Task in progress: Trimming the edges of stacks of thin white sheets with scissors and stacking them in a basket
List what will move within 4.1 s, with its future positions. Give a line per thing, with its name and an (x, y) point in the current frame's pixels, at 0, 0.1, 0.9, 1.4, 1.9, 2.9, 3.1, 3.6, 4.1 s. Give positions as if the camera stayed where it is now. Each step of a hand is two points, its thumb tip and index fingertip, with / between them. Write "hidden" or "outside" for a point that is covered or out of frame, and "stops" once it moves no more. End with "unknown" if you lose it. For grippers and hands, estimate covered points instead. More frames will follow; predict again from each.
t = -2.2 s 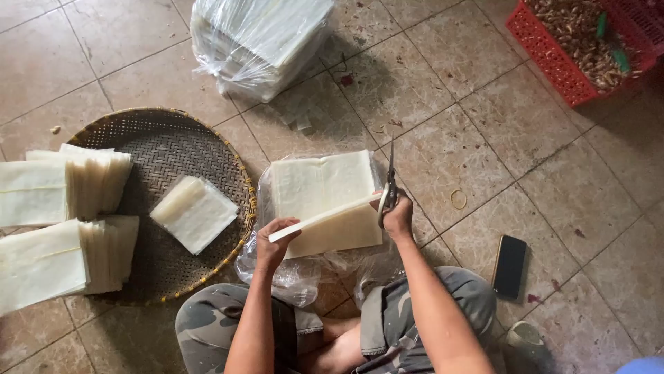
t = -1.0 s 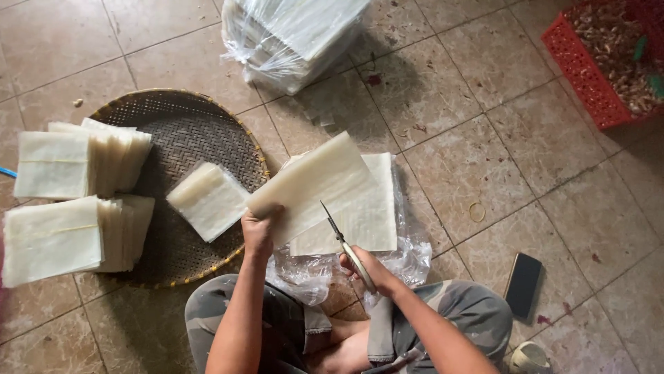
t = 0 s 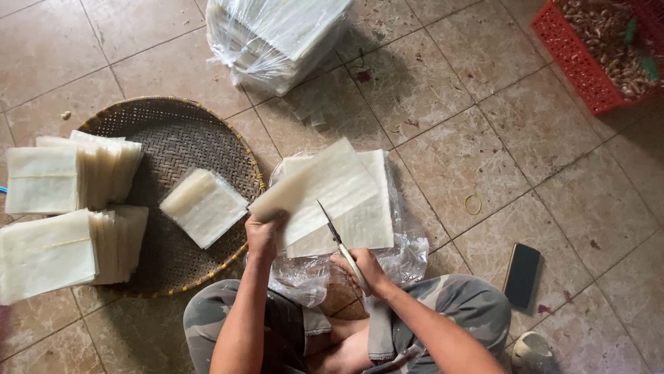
metal scissors: (339, 242) (339, 243) (342, 241) (347, 241) (346, 240) (339, 234) (338, 233) (392, 209) (381, 195)
narrow batch of white sheets: (314, 191) (314, 192) (323, 201) (330, 212) (329, 213) (327, 218) (326, 217) (335, 207) (351, 197)
left hand: (286, 212)/(277, 209) (286, 212)/(277, 208) (296, 219)/(288, 214) (303, 228)/(294, 224) (304, 222)/(294, 218) (302, 229)/(292, 224) (300, 229)/(289, 224) (317, 218)/(306, 211) (360, 209)/(329, 202)
right hand: (331, 259)/(346, 272) (333, 260)/(346, 273) (339, 260)/(349, 267) (335, 254)/(341, 260) (343, 254)/(347, 263) (336, 243)/(336, 251) (334, 244)/(336, 253) (390, 212)/(384, 219) (377, 216)/(386, 212)

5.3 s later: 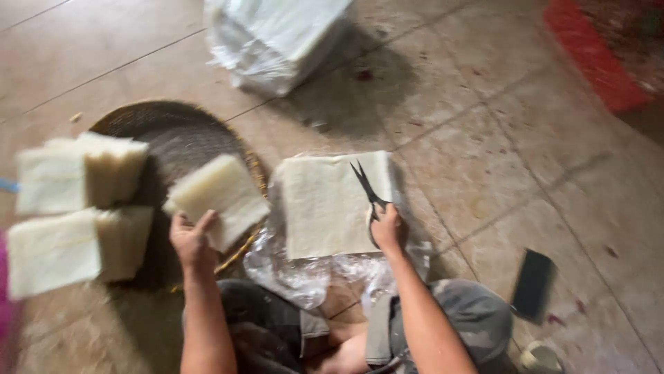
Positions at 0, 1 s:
metal scissors: (372, 198) (342, 211)
left hand: (214, 209)/(194, 207) (190, 204)/(186, 212)
right hand: (373, 215)/(380, 214) (201, 204)/(233, 181)

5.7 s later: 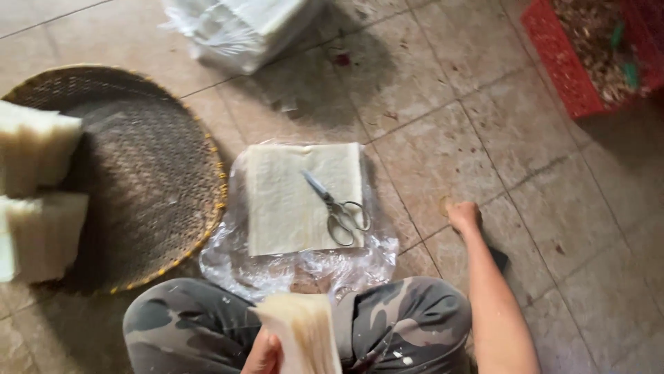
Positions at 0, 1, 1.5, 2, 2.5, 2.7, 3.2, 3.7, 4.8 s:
metal scissors: (333, 206) (333, 206) (333, 206) (333, 206) (333, 206) (333, 206) (333, 206) (333, 206) (347, 202)
small stack of cut white sheets: (302, 333) (262, 351) (247, 352) (249, 310) (206, 292) (100, 234) outside outside outside
yellow rubber band: (446, 206) hidden hidden (256, 316) (122, 271) (59, 249) outside outside hidden
left hand: (274, 343)/(290, 311) (233, 342)/(265, 316) (251, 333)/(248, 315) (241, 314)/(223, 299) (187, 298)/(178, 287) (70, 258)/(58, 250) outside outside (108, 224)/(88, 220)
right hand: (447, 204)/(454, 214) (288, 302)/(267, 294) outside/(222, 356) outside (297, 312)/(295, 283) (314, 282)/(314, 264) (319, 271)/(323, 256) (320, 271)/(325, 256) (363, 228)/(371, 213)

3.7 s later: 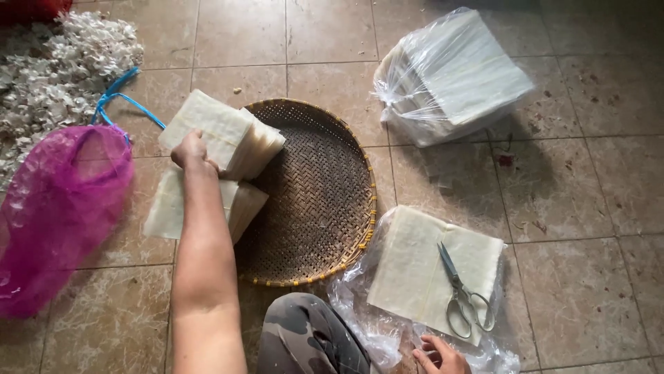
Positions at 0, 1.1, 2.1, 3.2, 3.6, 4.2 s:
metal scissors: (459, 287) (466, 297) (471, 299) (573, 346) stops
small stack of cut white sheets: (206, 130) (222, 147) stops
large stack of square white sheets: (436, 273) (436, 273) (449, 280) outside outside outside
yellow rubber band: (213, 135) hidden (227, 157) stops
left hand: (195, 130)/(195, 135) (305, 242)/(294, 233) (418, 275)/(403, 269) outside outside outside
right hand: (415, 355)/(422, 341) (474, 333)/(486, 321) (468, 327)/(480, 319) (506, 362)/(506, 345) outside outside

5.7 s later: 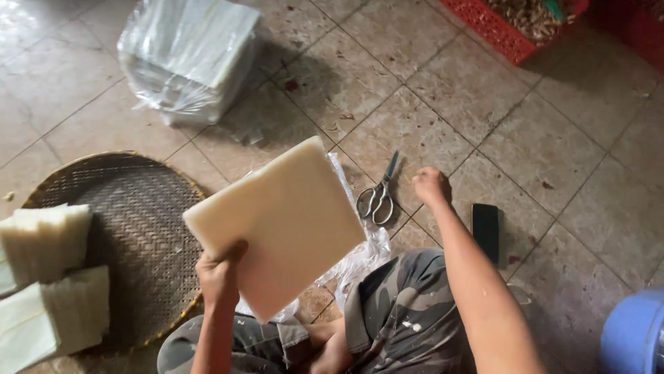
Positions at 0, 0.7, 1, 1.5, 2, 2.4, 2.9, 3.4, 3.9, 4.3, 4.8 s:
metal scissors: (383, 187) (386, 189) (387, 181) (325, 200) (320, 204) (319, 206) (316, 208) (336, 238) (304, 283) (298, 278) (294, 280)
large stack of square white sheets: (276, 225) (288, 214) (284, 218) stops
thin batch of square white sheets: hidden hidden hidden hidden hidden hidden (260, 219) (258, 202) (236, 198) (251, 203) (256, 201)
left hand: (238, 246)/(237, 245) (258, 240)/(235, 233) (264, 252)/(242, 246) (268, 250)/(246, 244) (265, 246)/(250, 244) (259, 246)/(249, 233) (271, 247)/(261, 233) (234, 242)/(226, 230) (218, 251)/(211, 240) (232, 256)/(225, 244) (236, 254)/(229, 242)
right hand: (418, 181)/(421, 176) (374, 207)/(389, 196) (392, 205)/(395, 200) (339, 217)/(345, 213) (343, 222)/(342, 217) (342, 224)/(342, 217) (341, 225)/(342, 215) (340, 243)/(340, 258) (324, 289)/(312, 294) (317, 284)/(307, 294) (303, 294)/(301, 304)

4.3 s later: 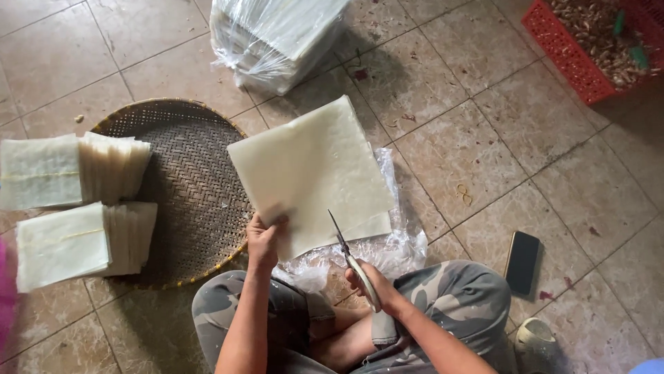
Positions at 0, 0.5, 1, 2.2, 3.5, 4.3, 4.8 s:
thin batch of square white sheets: (310, 175) (314, 174) (321, 179) (338, 193) (334, 211) stops
left hand: (283, 221)/(277, 209) (286, 220)/(281, 208) (291, 224)/(287, 212) (303, 232)/(299, 213) (303, 223)/(298, 213) stops
right hand: (358, 266)/(345, 274) (347, 272)/(341, 281) (350, 267)/(348, 275) (349, 257)/(347, 274) (350, 247)/(346, 274) (344, 272)/(342, 272) (353, 241)/(345, 270)

